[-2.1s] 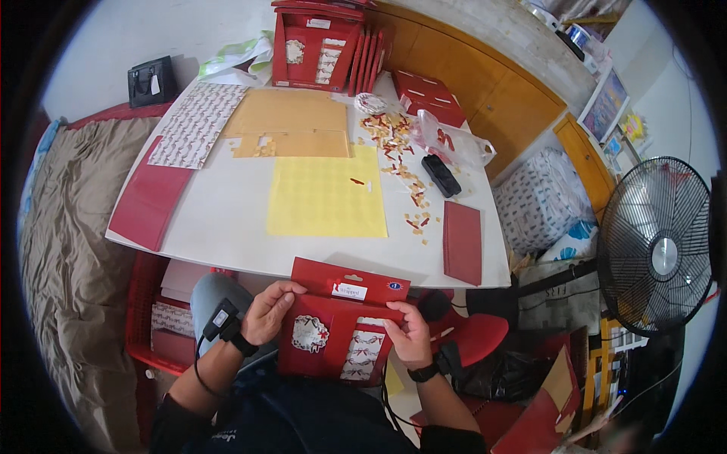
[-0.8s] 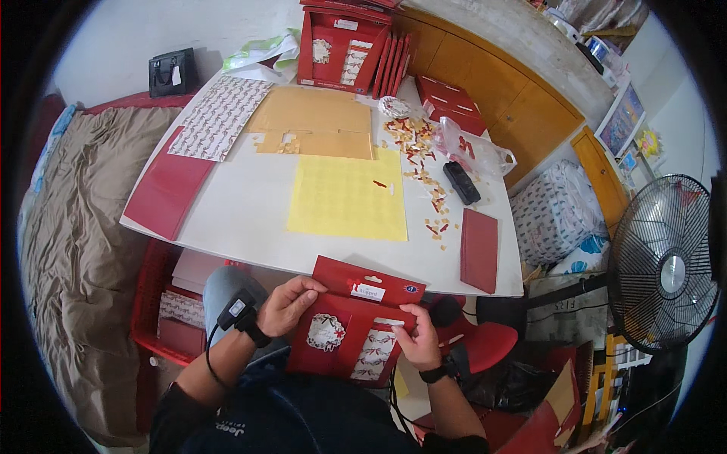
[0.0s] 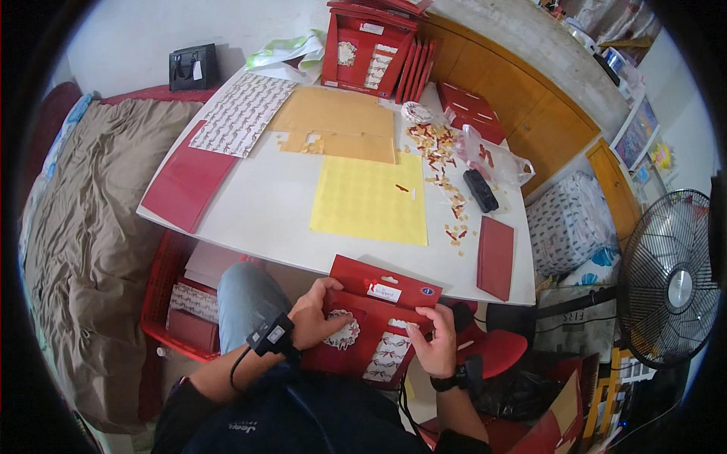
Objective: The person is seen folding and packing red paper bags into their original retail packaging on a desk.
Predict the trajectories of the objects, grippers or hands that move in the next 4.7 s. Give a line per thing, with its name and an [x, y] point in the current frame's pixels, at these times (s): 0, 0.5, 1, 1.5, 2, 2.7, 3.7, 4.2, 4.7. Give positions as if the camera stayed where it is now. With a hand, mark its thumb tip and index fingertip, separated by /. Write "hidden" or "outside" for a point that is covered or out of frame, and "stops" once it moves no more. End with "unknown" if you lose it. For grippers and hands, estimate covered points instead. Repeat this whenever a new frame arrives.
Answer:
red money wallet package: [369, 325] [370, 325] [370, 325] [370, 326] [370, 326] [367, 324] [378, 342] [365, 352] [372, 236]
left hand: [350, 321]/[337, 288] [353, 329]/[337, 285] [336, 306]/[339, 288] [336, 310]/[341, 293] [331, 301]/[341, 294] [343, 299]/[349, 295] [327, 340]/[334, 336] [310, 340]/[316, 339] [315, 259]/[307, 213]
right hand: [410, 328]/[421, 311] [410, 331]/[421, 311] [417, 327]/[420, 310] [420, 325]/[418, 314] [422, 323]/[420, 312] [377, 314]/[379, 301] [408, 365]/[411, 330] [404, 375]/[400, 358] [413, 196]/[423, 182]

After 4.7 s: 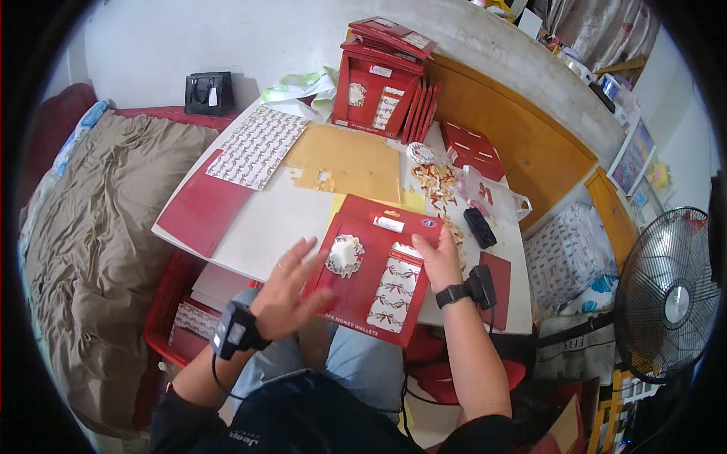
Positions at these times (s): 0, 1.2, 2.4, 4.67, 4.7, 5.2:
red money wallet package: [375, 269] [346, 268] [347, 268] [483, 124] [479, 126] [436, 112]
left hand: [323, 289]/[317, 247] [347, 332]/[362, 296] [345, 324]/[351, 278] [327, 284]/[322, 247] [328, 285]/[322, 249] [327, 292]/[321, 258]
right hand: [414, 233]/[423, 220] [347, 236]/[346, 229] [338, 248]/[349, 218] [498, 142]/[503, 142] [494, 136]/[500, 138] [433, 124]/[441, 119]

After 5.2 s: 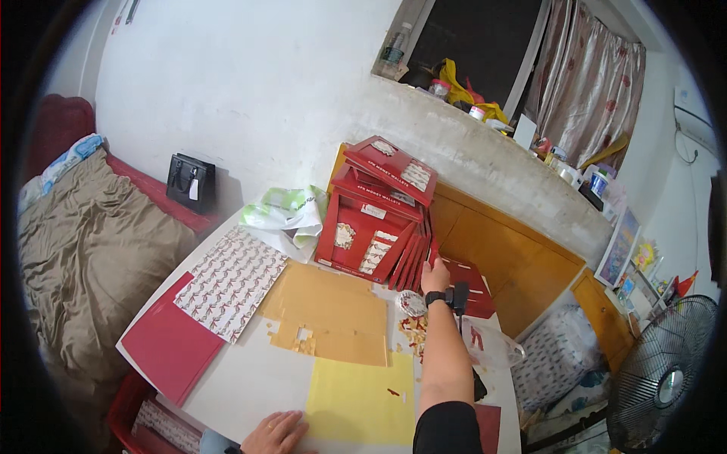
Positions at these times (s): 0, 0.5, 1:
right hand: [427, 263]/[436, 255] [421, 274]/[436, 256] [386, 318]/[385, 310]

